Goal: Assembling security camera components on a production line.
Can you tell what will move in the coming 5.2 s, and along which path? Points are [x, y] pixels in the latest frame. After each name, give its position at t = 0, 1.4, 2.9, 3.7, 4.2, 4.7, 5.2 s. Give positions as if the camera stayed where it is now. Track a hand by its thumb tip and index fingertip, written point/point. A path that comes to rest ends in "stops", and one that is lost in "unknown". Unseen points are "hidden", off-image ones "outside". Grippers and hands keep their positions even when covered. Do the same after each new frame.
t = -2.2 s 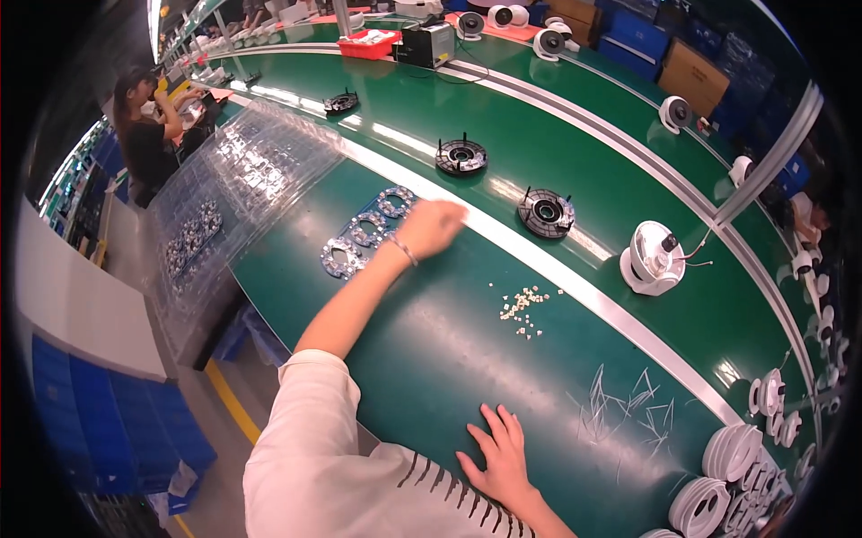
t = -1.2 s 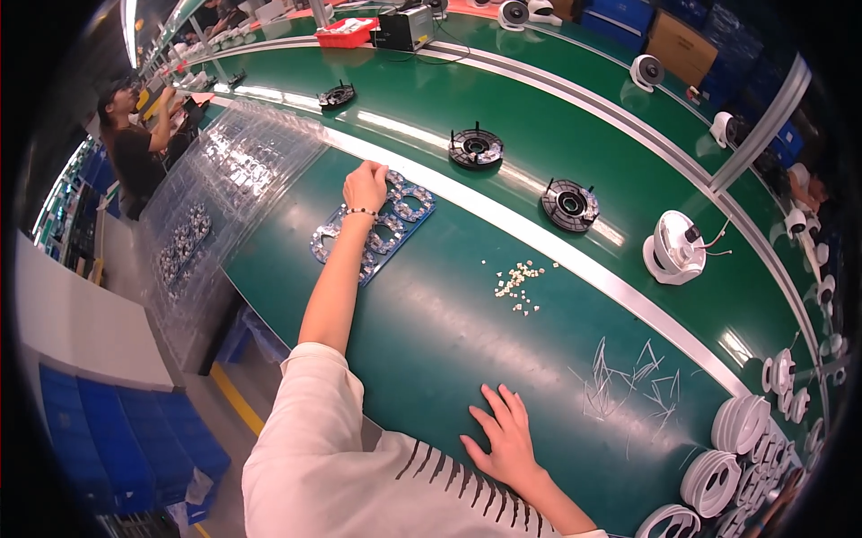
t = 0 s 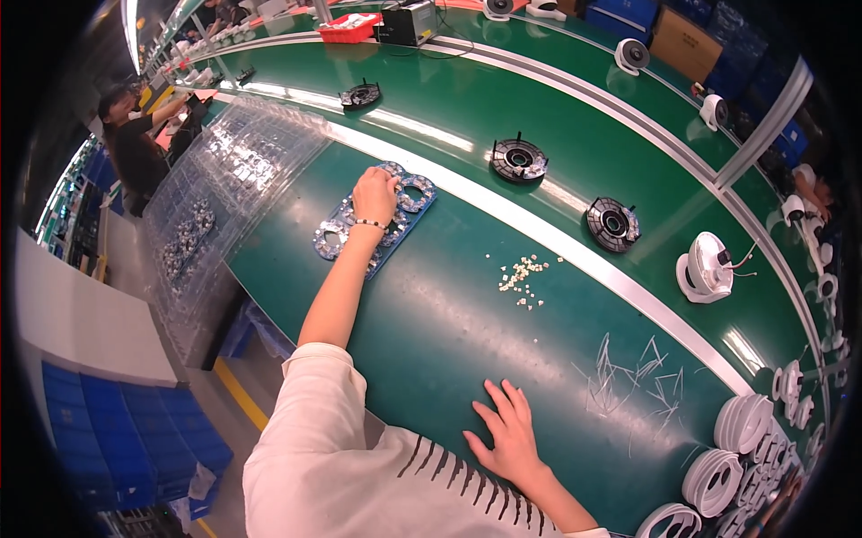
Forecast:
black round camera module: [612, 223] [612, 223] [656, 242] [604, 231] [589, 246] [560, 269] [564, 252]
white plastic housing ring: [669, 525] [669, 525] [639, 508] [563, 426] [572, 425] [587, 295] [574, 266]
blue panel of ring circuit boards: [376, 219] [346, 193] [358, 187] stops
left hand: [394, 177]/[388, 180] [378, 172]/[373, 174] [655, 215]/[645, 211] [585, 229]/[584, 205] [584, 236]/[588, 227] [571, 250]/[601, 266] [559, 212]/[595, 241]

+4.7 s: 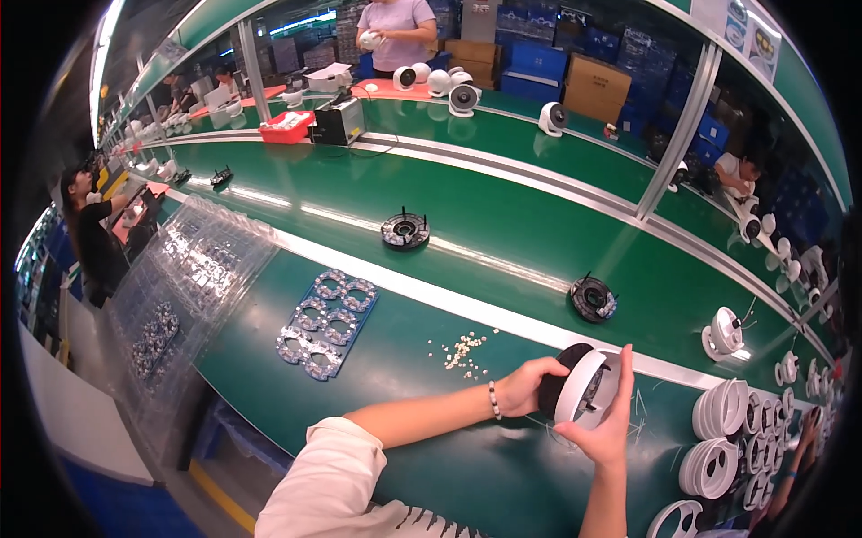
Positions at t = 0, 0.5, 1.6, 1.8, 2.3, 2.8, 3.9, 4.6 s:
black round camera module: [568, 381] [575, 368] [577, 385] [589, 391] [584, 292] [627, 305] stops
black round camera module: [593, 299] [593, 299] [593, 299] [593, 299] [593, 299] [685, 326] [571, 350] [566, 399]
white plastic housing ring: [590, 391] [587, 369] [580, 387] [593, 395] [585, 293] [627, 306] stops
white plastic housing ring: [675, 522] [675, 522] [675, 522] [675, 522] [676, 520] [666, 527] [547, 474] [574, 403]
left hand: [569, 357]/[595, 361] [551, 323]/[587, 341] [562, 360]/[590, 361] [571, 368]/[597, 365] [538, 245]/[546, 252] [648, 308]/[644, 289] [538, 319]/[544, 303] [538, 348]/[578, 366]
right hand: [554, 428]/[633, 349] [548, 426]/[619, 329] [532, 418]/[620, 357] [534, 418]/[628, 372] [662, 492]/[688, 487] [652, 518]/[656, 519] [513, 504]/[572, 444] [527, 433]/[616, 380]

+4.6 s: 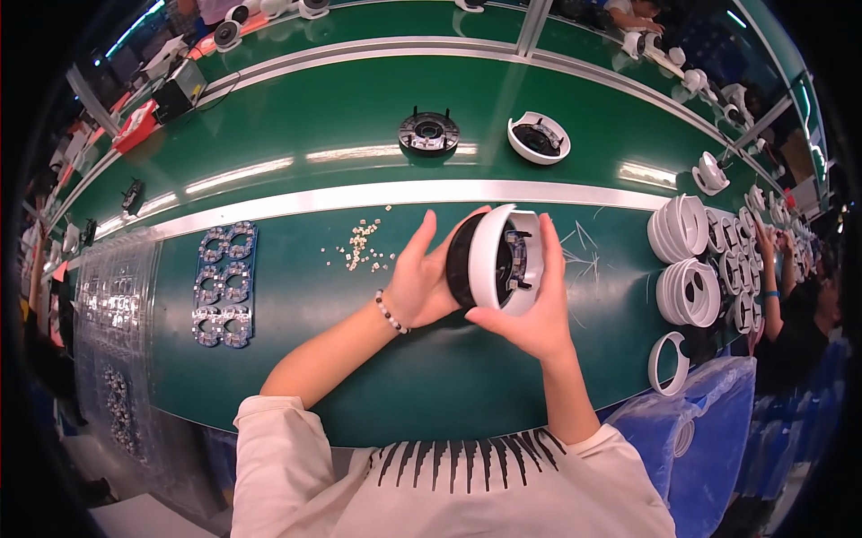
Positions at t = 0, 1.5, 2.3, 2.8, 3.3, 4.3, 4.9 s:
black round camera module: [485, 260] [465, 250] [380, 140] [438, 122] stops
black round camera module: [428, 132] [428, 132] [428, 132] [517, 128] [541, 138] [431, 254] [422, 254]
white plastic housing ring: [506, 261] [468, 251] [384, 140] [438, 123] stops
white plastic housing ring: [668, 363] [668, 363] [667, 361] [572, 343] [566, 339] [450, 248] [420, 253]
left hand: [434, 211]/[496, 217] [436, 226]/[477, 215] [341, 113]/[336, 115] [535, 134]/[519, 111] [524, 134]/[514, 127] [408, 208]/[455, 212] [389, 201]/[460, 210]
right hand: [464, 315]/[547, 220] [444, 299]/[519, 205] [644, 365]/[649, 362] [538, 380]/[551, 358] [533, 384]/[590, 309] [444, 302]/[515, 190] [448, 318]/[464, 182]

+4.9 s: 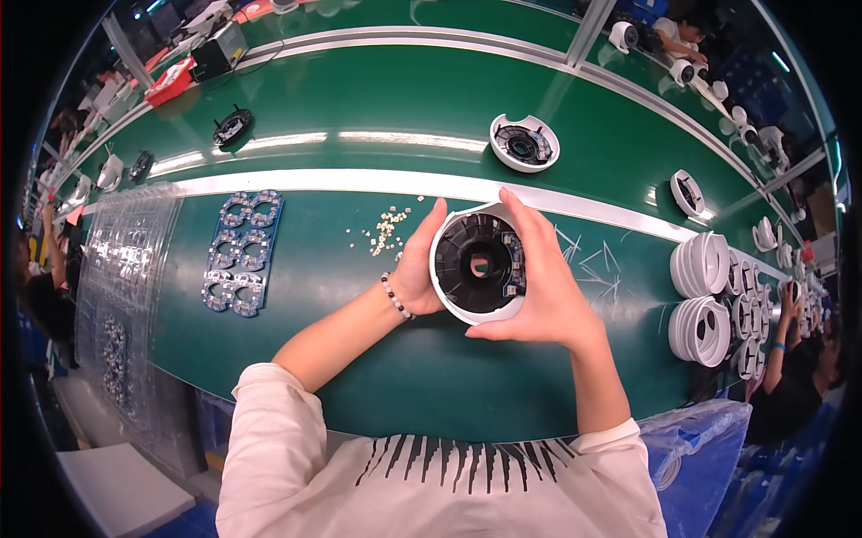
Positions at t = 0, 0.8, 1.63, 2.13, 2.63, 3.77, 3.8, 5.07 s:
black round camera module: [480, 264] [457, 191] [415, 119] stops
white plastic housing ring: [481, 264] [492, 191] [395, 119] stops
left hand: [433, 196]/[501, 216] [385, 161]/[415, 156] [225, 189]/[222, 182] [227, 204]/[224, 203] [226, 200]/[221, 204] [357, 249]/[352, 235] [346, 244]/[340, 231] [292, 243]/[280, 234]
right hand: [474, 322]/[514, 190] [494, 325]/[578, 263] [450, 388]/[450, 348] unknown

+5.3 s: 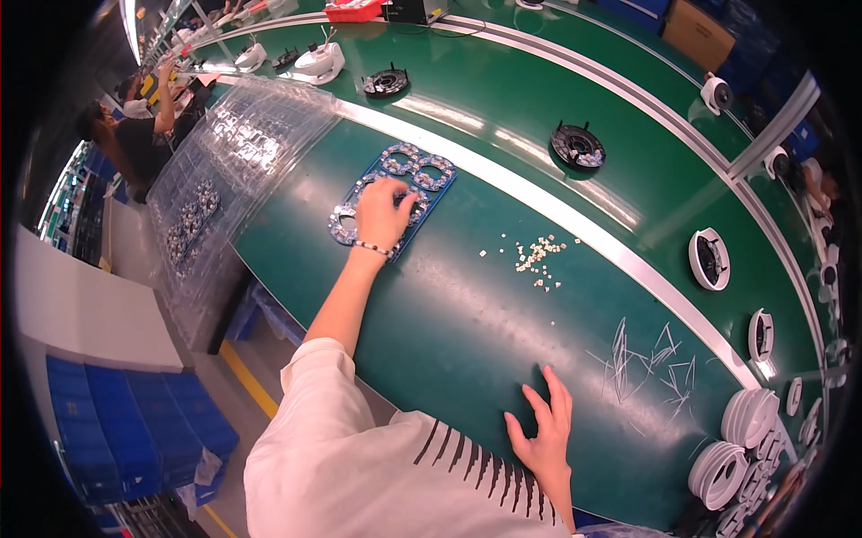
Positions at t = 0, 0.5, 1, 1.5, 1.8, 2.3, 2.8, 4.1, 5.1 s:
blue panel of ring circuit boards: [393, 200] [385, 195] [384, 190] [384, 189] [384, 191] [375, 187] [375, 184] stops
left hand: [419, 198]/[409, 191] [403, 191]/[399, 188] [401, 184]/[397, 184] [405, 188]/[400, 186] [370, 161]/[369, 160] [373, 177]/[366, 181] [382, 169]/[377, 173] [414, 176]/[406, 179] [529, 169]/[531, 164]

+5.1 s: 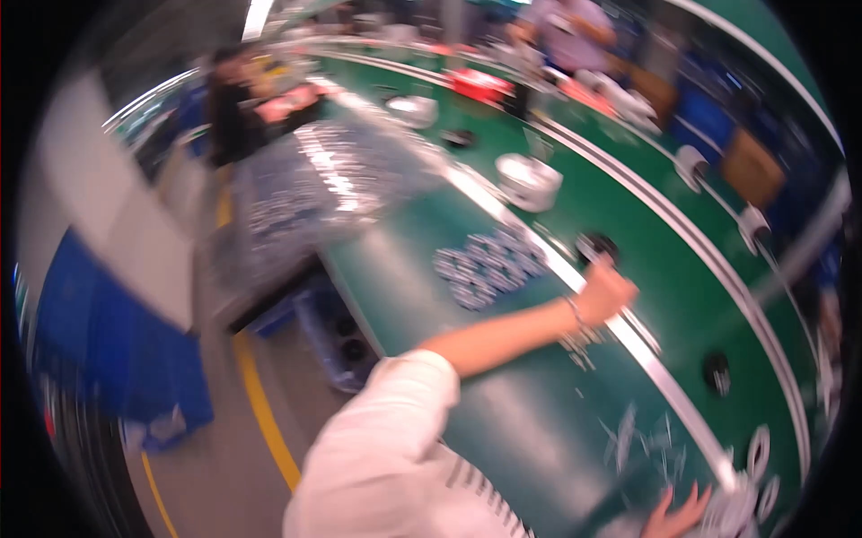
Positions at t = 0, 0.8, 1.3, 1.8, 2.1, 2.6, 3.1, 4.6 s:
black round camera module: [717, 374] [728, 388] [703, 388] [680, 362] [685, 369] [661, 419] [653, 428] [728, 400]
white plastic housing ring: hidden outside [650, 498] [606, 491] [634, 483] [655, 429] [638, 430] [728, 400]
left hand: [615, 298]/[618, 295] [717, 378]/[711, 364] [692, 379]/[694, 364] [663, 357]/[664, 341] [657, 360]/[663, 342] [661, 363]/[675, 403] [660, 369]/[676, 416] [718, 355]/[721, 340]
right hand: [682, 482]/[700, 483] outside [626, 512]/[630, 512] [564, 510]/[643, 477] [595, 495]/[673, 479] [616, 446]/[710, 429] [612, 458]/[697, 413] outside

